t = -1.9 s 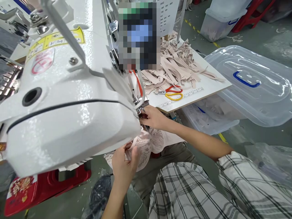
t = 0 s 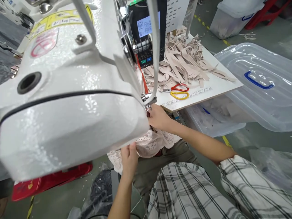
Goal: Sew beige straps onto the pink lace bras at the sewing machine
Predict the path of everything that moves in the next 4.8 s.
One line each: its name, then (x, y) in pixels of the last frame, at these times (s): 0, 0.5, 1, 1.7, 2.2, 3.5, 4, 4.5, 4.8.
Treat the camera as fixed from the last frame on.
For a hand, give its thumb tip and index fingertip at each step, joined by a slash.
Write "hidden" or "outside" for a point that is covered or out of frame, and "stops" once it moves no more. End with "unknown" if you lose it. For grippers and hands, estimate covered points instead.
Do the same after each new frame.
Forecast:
pink lace bra with beige straps: (152, 142) (154, 147) (152, 147) (175, 153) (159, 149) (160, 150) (190, 141) (191, 141) (163, 157)
left hand: (132, 140)/(135, 139) (135, 140)/(135, 145) (135, 140)/(135, 139) (161, 161)/(158, 166) (122, 153)/(124, 149) (145, 168)/(149, 168) (202, 147)/(204, 139) (170, 146)/(172, 147) (148, 153)/(152, 153)
right hand: (140, 115)/(138, 114) (143, 116)/(141, 115) (143, 117)/(143, 116) (166, 119)/(171, 120) unknown

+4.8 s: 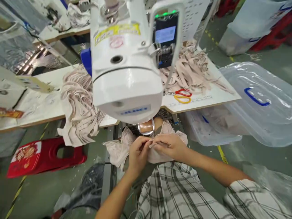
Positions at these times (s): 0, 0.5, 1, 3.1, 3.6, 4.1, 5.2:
pink lace bra with beige straps: (162, 146) (158, 149) (157, 148) hidden (158, 138) (154, 136) (152, 144)
left hand: (150, 140)/(153, 142) (150, 144)/(152, 144) (149, 140)/(150, 147) (142, 134)/(146, 124) (141, 134)/(146, 126) (139, 134)/(141, 128) (133, 142)/(137, 148)
right hand: (154, 144)/(151, 146) (155, 141)/(156, 147) (154, 143)/(153, 147) (150, 120)/(142, 116) unknown

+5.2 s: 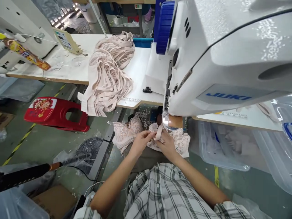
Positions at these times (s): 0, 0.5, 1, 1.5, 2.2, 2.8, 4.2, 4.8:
pink lace bra with beige straps: (171, 140) (174, 140) (188, 142) (187, 144) (178, 140) (177, 138) (188, 144) (188, 133)
red and yellow scissors: hidden hidden (235, 98) (264, 119) (184, 145) (179, 146) (220, 103) (220, 103)
left hand: (153, 130)/(153, 138) (159, 130)/(162, 135) (170, 136)/(163, 141) (168, 129)/(166, 130) (167, 133)/(168, 137) (166, 130)/(165, 136) (189, 141)/(182, 150) (179, 126)/(177, 124)
right hand: (154, 137)/(154, 137) (161, 132)/(158, 129) (217, 101)/(213, 97) (240, 120)/(242, 113) (180, 149)/(177, 141) (176, 150)/(174, 140) (196, 139)/(176, 137) (186, 111)/(186, 111)

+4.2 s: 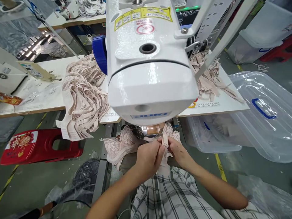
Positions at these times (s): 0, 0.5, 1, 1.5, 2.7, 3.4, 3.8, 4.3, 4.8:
pink lace bra with beige straps: (164, 149) (163, 138) (160, 143) (161, 138) (166, 134) (170, 141) (167, 145) (173, 152) (156, 153)
left hand: (163, 147)/(161, 157) (152, 134)/(153, 131) (148, 133)/(148, 127) (148, 132)/(148, 127) (153, 132)/(153, 130) (161, 152)/(157, 142) (156, 150)/(159, 151) (185, 188)/(173, 196) unknown
right hand: (169, 143)/(156, 144) (157, 117)/(158, 117) unknown

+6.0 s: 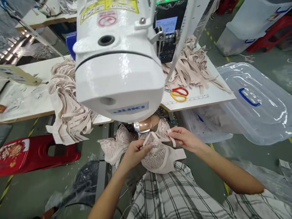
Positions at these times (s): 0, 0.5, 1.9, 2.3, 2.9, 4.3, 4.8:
pink lace bra with beige straps: (161, 152) (160, 149) (149, 145) (150, 147) (151, 141) (157, 131) (157, 133)
left hand: (154, 144)/(146, 152) (155, 146)/(153, 152) (143, 128)/(147, 126) (141, 128)/(145, 123) (141, 128)/(145, 128) (150, 132)/(146, 122) (150, 131)/(149, 121)
right hand: (169, 135)/(168, 137) (152, 138)/(150, 140) unknown

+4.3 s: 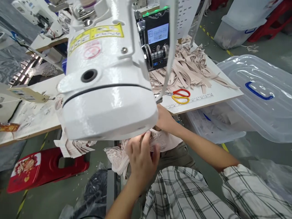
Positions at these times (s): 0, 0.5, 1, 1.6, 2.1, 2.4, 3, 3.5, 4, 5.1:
pink lace bra with beige straps: (161, 141) (161, 143) (165, 142) (156, 142) (156, 143) (155, 142) (160, 156) (149, 159) (148, 153) (153, 144)
left hand: (153, 143)/(148, 133) (154, 141)/(151, 131) (154, 140)/(153, 129) (141, 140)/(135, 134) (139, 140)/(135, 139) (138, 142)/(135, 139) (138, 154)/(141, 159) (53, 163)/(52, 167) (133, 150)/(133, 155) (141, 147)/(149, 142)

